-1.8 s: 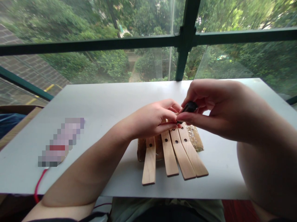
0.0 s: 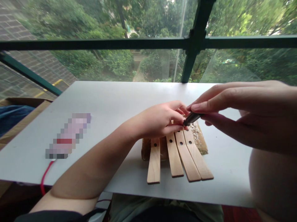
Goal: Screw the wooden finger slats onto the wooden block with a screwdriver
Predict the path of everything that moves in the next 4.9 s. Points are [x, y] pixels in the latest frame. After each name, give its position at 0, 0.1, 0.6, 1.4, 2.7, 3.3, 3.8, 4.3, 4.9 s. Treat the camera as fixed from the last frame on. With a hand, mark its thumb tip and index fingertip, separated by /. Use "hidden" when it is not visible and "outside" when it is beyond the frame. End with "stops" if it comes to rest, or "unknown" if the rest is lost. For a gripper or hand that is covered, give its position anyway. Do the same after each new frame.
small black screwdriver: [192, 118] [191, 118] [195, 114] [195, 113] [191, 118] [195, 113] [188, 116] stops
left hand: [183, 128]/[188, 130] [183, 128]/[188, 130] [182, 128]/[188, 130] [182, 125]/[188, 127] [184, 129]/[186, 128] [184, 129]/[184, 128] [184, 129]/[187, 126] [184, 128]/[186, 127] [184, 129]/[182, 128]
right hand: [206, 123]/[203, 119] [205, 123]/[207, 121] [199, 120]/[208, 114] [192, 120]/[199, 110] [202, 119]/[208, 123] [195, 116]/[210, 117] [197, 121]/[195, 116] [193, 121]/[182, 115] [187, 125]/[187, 118]

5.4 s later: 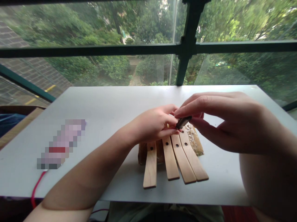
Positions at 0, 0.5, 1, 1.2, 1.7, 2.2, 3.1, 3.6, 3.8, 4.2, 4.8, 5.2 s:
small black screwdriver: [183, 122] [186, 119] [184, 120] [180, 126] [180, 125] [184, 121] [182, 116] [183, 115] [183, 114] [184, 115] [182, 119] [182, 118]
right hand: [194, 124]/[182, 122] [184, 125]/[193, 121] [193, 129]/[181, 116] [196, 125]/[177, 126] [190, 125]/[178, 124] [183, 124]/[187, 122] [187, 117]/[182, 113] [187, 117]/[186, 114] [188, 116]/[187, 112] [187, 118]/[191, 115] [192, 121]/[178, 119] [189, 117]/[183, 117]

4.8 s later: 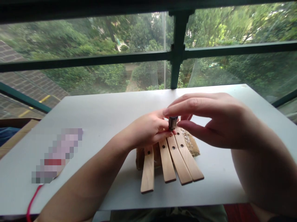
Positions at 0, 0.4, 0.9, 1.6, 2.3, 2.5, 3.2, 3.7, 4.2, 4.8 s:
right hand: [182, 124]/[168, 123] [179, 120]/[174, 121] [176, 119]/[172, 118] [178, 121]/[177, 121] [177, 122]/[180, 122] [177, 122]/[181, 122] [187, 124]/[173, 121] [182, 120]/[182, 121] [181, 124]/[178, 120] [181, 122]/[175, 118]

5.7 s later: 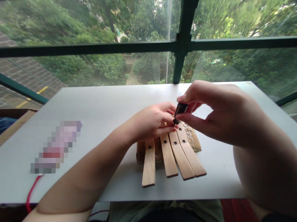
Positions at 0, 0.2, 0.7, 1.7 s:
right hand: [182, 117]/[186, 112] [184, 118]/[184, 111] [188, 115]/[180, 116] [181, 115]/[186, 114]

